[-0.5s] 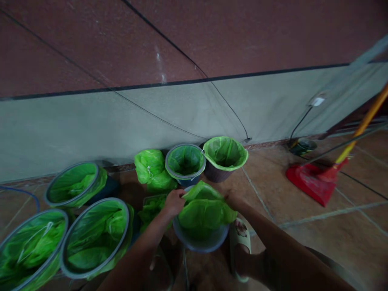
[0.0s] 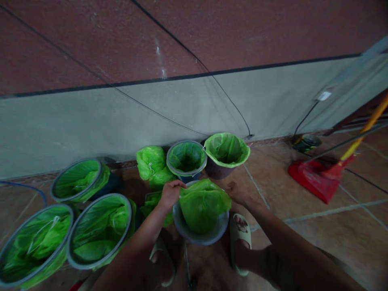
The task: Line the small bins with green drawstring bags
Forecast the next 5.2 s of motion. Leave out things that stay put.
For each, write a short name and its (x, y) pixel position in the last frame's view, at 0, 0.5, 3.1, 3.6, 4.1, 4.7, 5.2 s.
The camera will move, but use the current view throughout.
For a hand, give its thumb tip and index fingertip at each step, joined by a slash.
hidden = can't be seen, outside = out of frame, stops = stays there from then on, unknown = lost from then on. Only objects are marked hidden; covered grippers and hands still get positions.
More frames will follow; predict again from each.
green drawstring bag: (203, 205) (201, 214) (208, 202) (200, 208) (202, 207) (208, 206) (207, 205)
left hand: (180, 190)/(186, 190) (190, 212)/(204, 213) (184, 230)/(185, 229) (156, 219)/(156, 224) (175, 217)/(171, 216) (188, 207)/(191, 205) (191, 203)/(192, 205)

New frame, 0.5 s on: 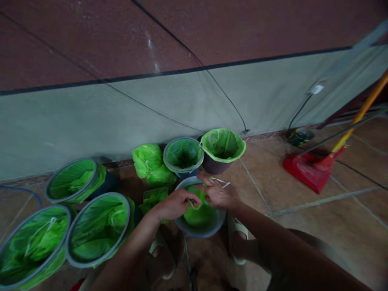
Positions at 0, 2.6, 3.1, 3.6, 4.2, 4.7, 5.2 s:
green drawstring bag: (199, 209) (205, 197) (198, 203) (200, 202) (205, 201) stops
left hand: (188, 207)/(202, 207) (182, 225)/(184, 224) (154, 216)/(154, 221) (173, 213)/(169, 212) (186, 203)/(189, 201) (189, 198)/(190, 200) (190, 199)/(193, 198)
right hand: (207, 197)/(196, 190) (236, 174)/(231, 171) (240, 174)/(236, 175) (235, 178)/(230, 177) (230, 171)/(228, 165) (210, 203)/(201, 201) (213, 210)/(209, 210)

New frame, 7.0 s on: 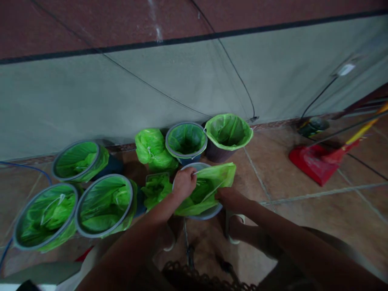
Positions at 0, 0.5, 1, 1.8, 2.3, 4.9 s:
left hand: (195, 176)/(199, 174) (211, 193)/(209, 193) unknown

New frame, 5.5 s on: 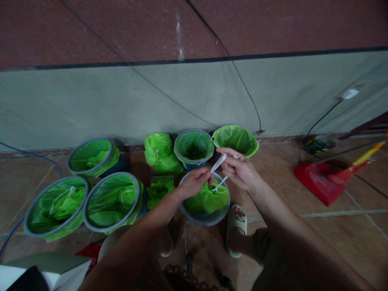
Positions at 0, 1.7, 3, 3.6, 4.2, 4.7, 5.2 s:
left hand: (213, 171)/(214, 181) (205, 173)/(210, 174) (208, 181)/(206, 187) (209, 178)/(207, 185) (202, 181)/(205, 179) (204, 174)/(209, 168) (208, 179)/(208, 178)

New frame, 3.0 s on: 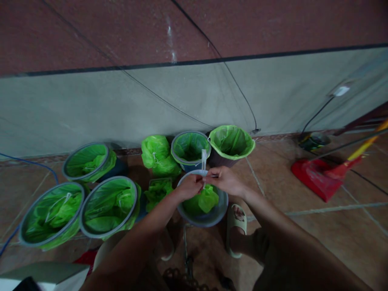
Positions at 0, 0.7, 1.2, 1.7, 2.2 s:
left hand: (205, 182)/(203, 188) (206, 179)/(204, 186) (199, 182)/(202, 180) (200, 176)/(206, 169) (205, 180)/(204, 179)
right hand: (203, 179)/(207, 184) (201, 174)/(202, 178) (204, 187)/(205, 187) (204, 180)/(204, 183) (205, 181)/(204, 186)

